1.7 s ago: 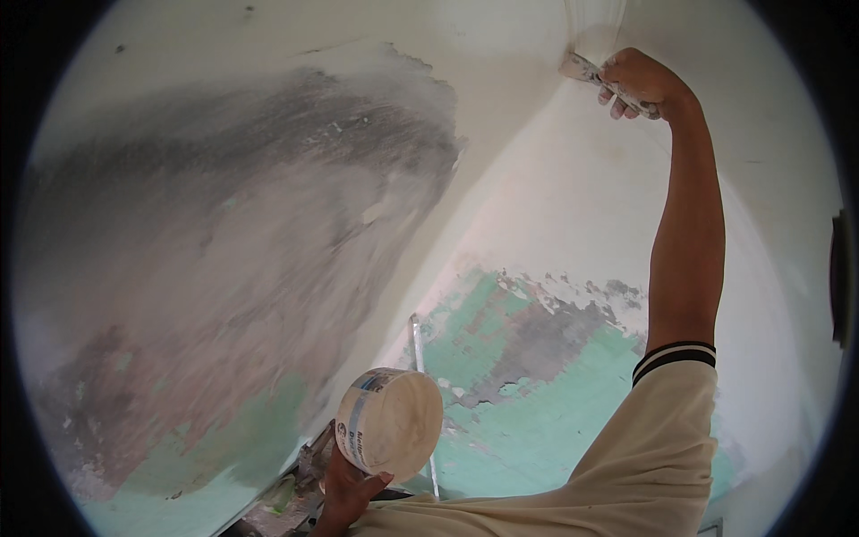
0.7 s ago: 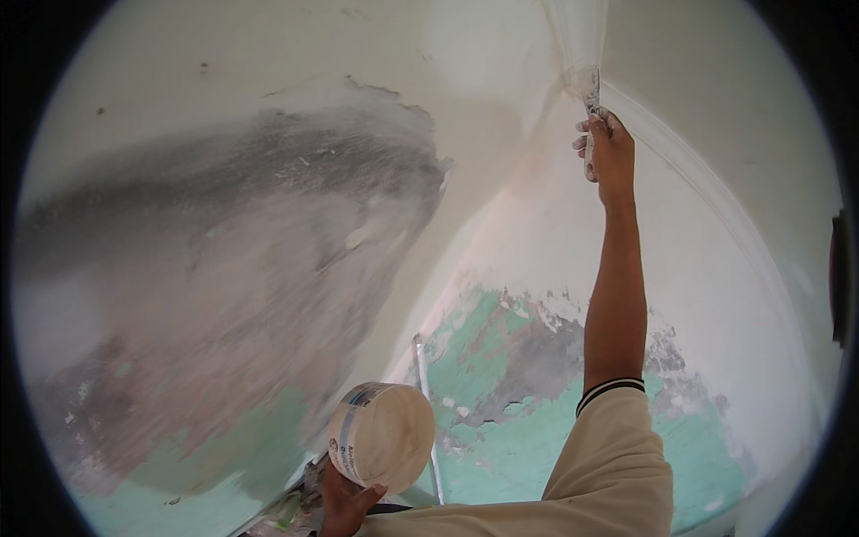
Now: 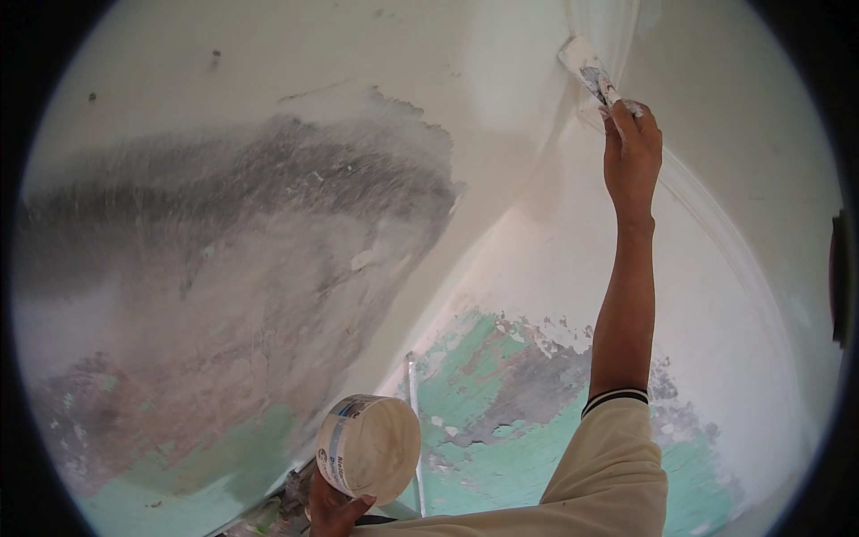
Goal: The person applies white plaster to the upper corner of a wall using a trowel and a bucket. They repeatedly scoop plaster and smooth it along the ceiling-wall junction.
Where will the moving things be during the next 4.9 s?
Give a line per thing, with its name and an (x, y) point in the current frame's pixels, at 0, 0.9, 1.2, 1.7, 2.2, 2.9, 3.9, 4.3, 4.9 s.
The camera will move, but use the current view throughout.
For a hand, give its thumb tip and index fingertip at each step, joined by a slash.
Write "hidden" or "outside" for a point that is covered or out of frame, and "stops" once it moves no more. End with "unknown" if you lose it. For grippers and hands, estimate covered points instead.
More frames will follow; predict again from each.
white plastic plaster bucket: (369, 450) (369, 447) (368, 447) (369, 447) (367, 448) (369, 449) (367, 448) (369, 435) (339, 476)
plaster-covered putty knife: (601, 87) (592, 73) (589, 65) (591, 62) (605, 102) (594, 68) (581, 48) (574, 204) (468, 411)
left hand: (372, 500)/(341, 454) (375, 492)/(341, 454) (378, 492)/(342, 456) (378, 492)/(342, 454) (378, 491)/(338, 454) (379, 493)/(341, 457) (377, 494)/(337, 451) (379, 496)/(337, 453) (359, 536)/(295, 481)
right hand: (606, 117)/(609, 103) (593, 86)/(586, 85) (584, 72)/(588, 70) (585, 82)/(591, 73) (594, 112)/(599, 105) (587, 87)/(589, 79) (588, 91)/(594, 78) (561, 228)/(559, 232) (483, 425)/(477, 419)

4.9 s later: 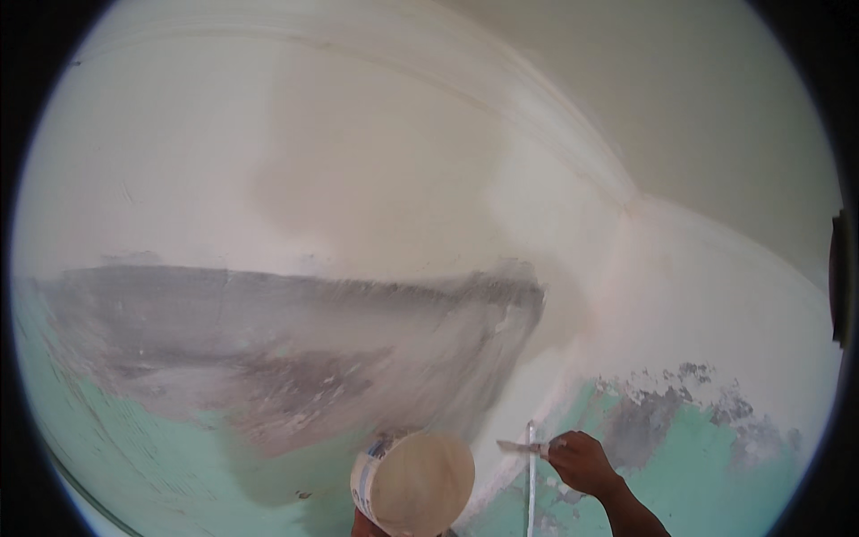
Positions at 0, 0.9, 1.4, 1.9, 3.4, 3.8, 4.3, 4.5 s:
white plastic plaster bucket: (413, 483) (386, 446) (425, 451) (431, 455) (430, 451) (408, 422) (429, 424) (430, 428)
plaster-covered putty knife: (534, 448) (501, 394) (581, 143) (585, 149) (604, 218) (502, 413) (497, 379) (519, 370)
left hand: (413, 528)/(379, 489) (410, 523)/(348, 466) (439, 510)/(391, 465) (440, 510)/(397, 465) (435, 505)/(399, 466) (436, 495)/(380, 449) (456, 492)/(401, 446) (452, 490)/(400, 446)
right hand: (547, 461)/(541, 455) (530, 403)/(520, 398) (582, 158)/(581, 157) (578, 160)/(580, 157) (606, 231)/(600, 234) (519, 417)/(516, 411) (517, 390)/(515, 386) (525, 371)/(529, 373)

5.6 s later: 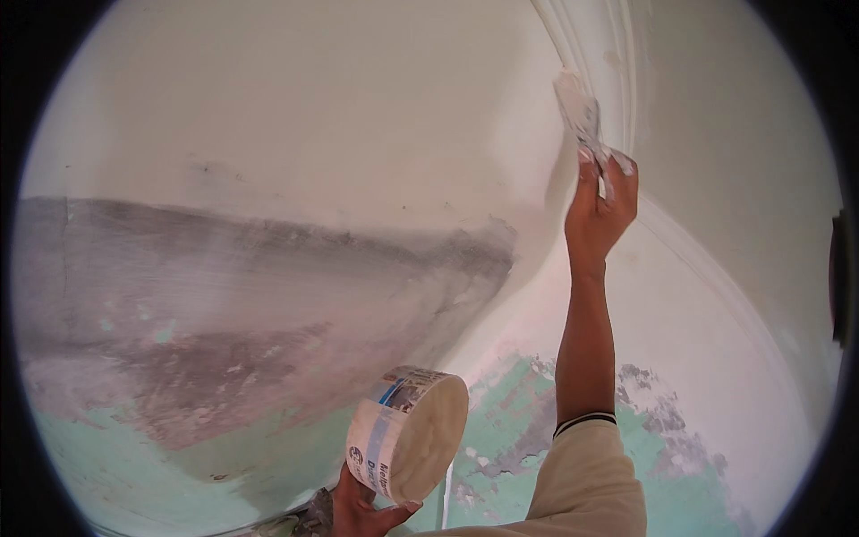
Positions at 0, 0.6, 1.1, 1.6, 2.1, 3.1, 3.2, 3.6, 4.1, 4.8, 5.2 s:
plaster-covered putty knife: (587, 132) (595, 133) (590, 157) (605, 140) (589, 130) (607, 183) (606, 175) (585, 140) (605, 191) (611, 154) (611, 155)
left hand: (418, 505)/(369, 446) (420, 505)/(368, 444) (409, 504)/(359, 444) (414, 508)/(365, 449) (417, 508)/(369, 448) (411, 506)/(363, 451) (410, 504)/(364, 451) (410, 507)/(364, 453) (399, 506)/(356, 456) (412, 506)/(364, 453) (412, 511)/(358, 449)
right hand: (589, 164)/(592, 154) (588, 160)/(591, 154) (584, 175)/(585, 172) (604, 155)/(605, 150) (587, 150)/(589, 144) (599, 194)/(601, 188) (596, 186)/(598, 181) (573, 158)/(580, 152) (598, 198)/(600, 193) (603, 161)/(603, 157) (605, 165)/(608, 157)

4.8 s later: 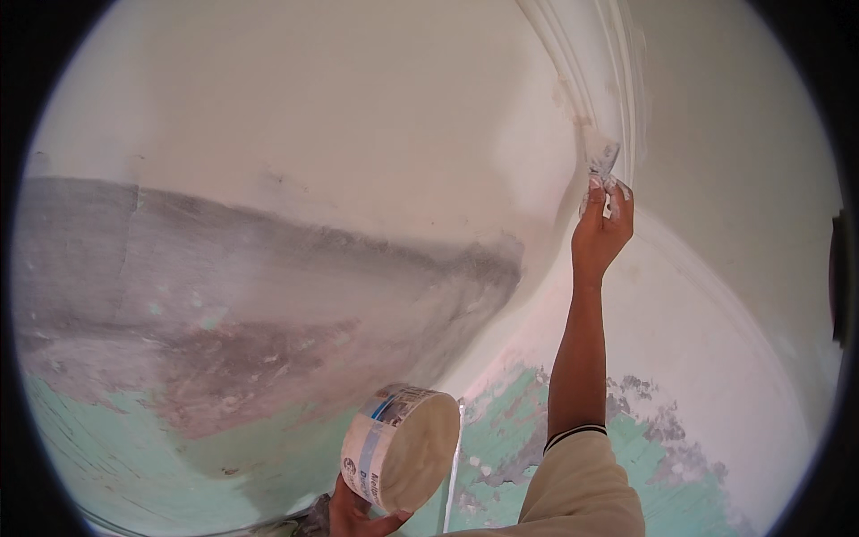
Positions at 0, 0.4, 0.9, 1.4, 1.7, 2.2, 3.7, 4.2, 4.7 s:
white plastic plaster bucket: (401, 448) (401, 450) (401, 452) (396, 451) (392, 449) (384, 449) (397, 449) stops
plaster-covered putty knife: (601, 170) (601, 171) (605, 193) (570, 143) (578, 170) (563, 164) (585, 135) (599, 152) (598, 179)
left hand: (409, 509)/(366, 459) (409, 514)/(360, 456) (408, 512)/(364, 460) (400, 508)/(360, 465) (403, 511)/(353, 455) (393, 506)/(345, 454) (407, 509)/(365, 461) stops
right hand: (593, 178)/(593, 173) (596, 182)/(598, 174) (601, 205)/(603, 201) (562, 161)/(564, 158) (566, 187)/(571, 181) (553, 181)/(562, 175) (587, 153)/(591, 144) (593, 166)/(600, 157) (591, 189)/(596, 182)

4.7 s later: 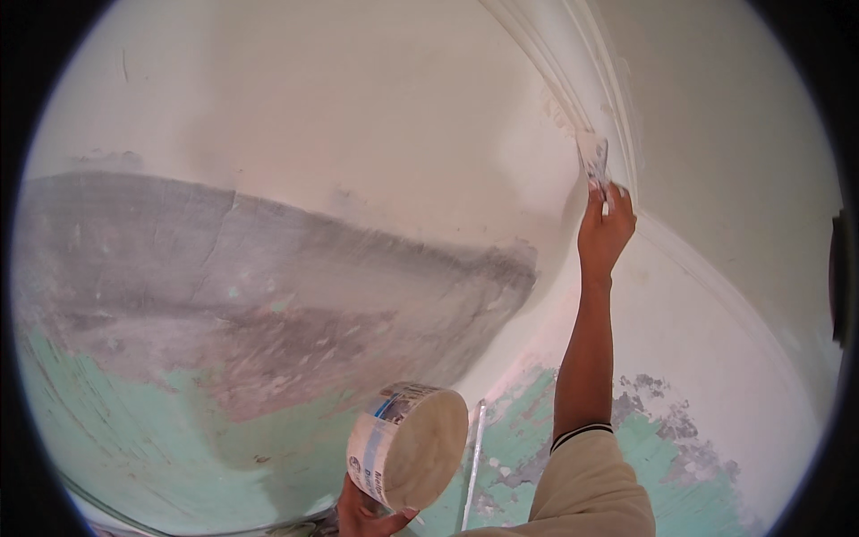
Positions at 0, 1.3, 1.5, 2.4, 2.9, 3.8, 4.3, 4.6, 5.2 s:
white plastic plaster bucket: (408, 447) (381, 447) (381, 449) (386, 452) (406, 457) stops
plaster-covered putty knife: (597, 176) (574, 189) (589, 205) (585, 196) (578, 155) (598, 179) (584, 159) (604, 190) (584, 175)
left hand: (416, 508)/(369, 458) (390, 500)/(342, 453) (390, 501)/(341, 453) (398, 505)/(346, 460) (413, 510)/(371, 465) stops
right hand: (591, 186)/(596, 180) (569, 203)/(573, 198) (582, 216)/(585, 212) (586, 208)/(590, 203) (581, 164)/(579, 158) (595, 192)/(596, 186) (582, 175)/(582, 170) (599, 197)/(601, 194) (582, 188)/(583, 184)

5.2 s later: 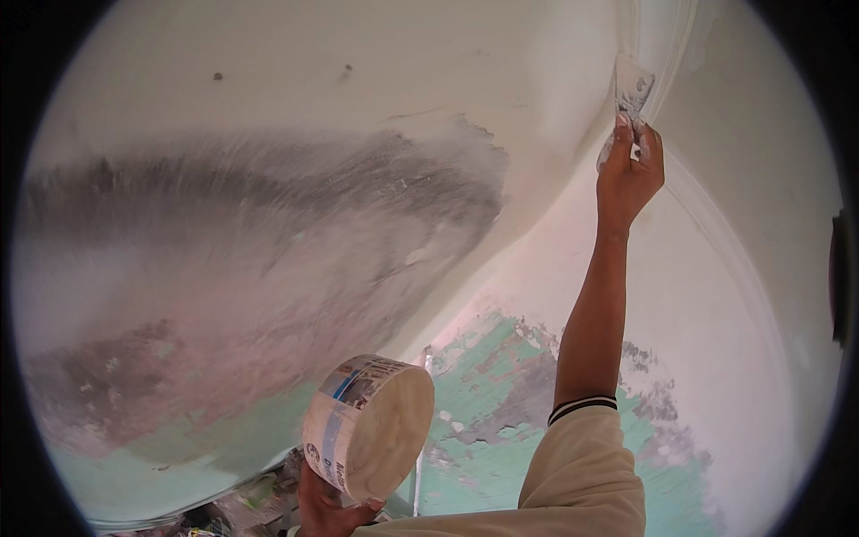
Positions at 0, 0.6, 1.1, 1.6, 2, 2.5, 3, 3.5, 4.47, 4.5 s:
white plastic plaster bucket: (369, 428) (371, 426) (361, 424) (335, 479) (296, 494) (308, 494) stops
plaster-covered putty knife: (628, 111) (631, 154) (494, 395) (422, 440) (444, 450) (651, 34) (648, 20) outside hidden outside
left hand: (378, 500)/(324, 437) (384, 498)/(327, 436) (387, 516)/(310, 441) outside/(293, 501) outside/(255, 502) outside/(269, 494) outside/(272, 487) outside/(272, 489) stops
right hand: (623, 125)/(623, 121) (628, 164)/(629, 162) (504, 402)/(508, 395) (449, 457)/(445, 451) (470, 445)/(482, 457) (648, 49)/(640, 42) (643, 35)/(651, 32) outside outside outside

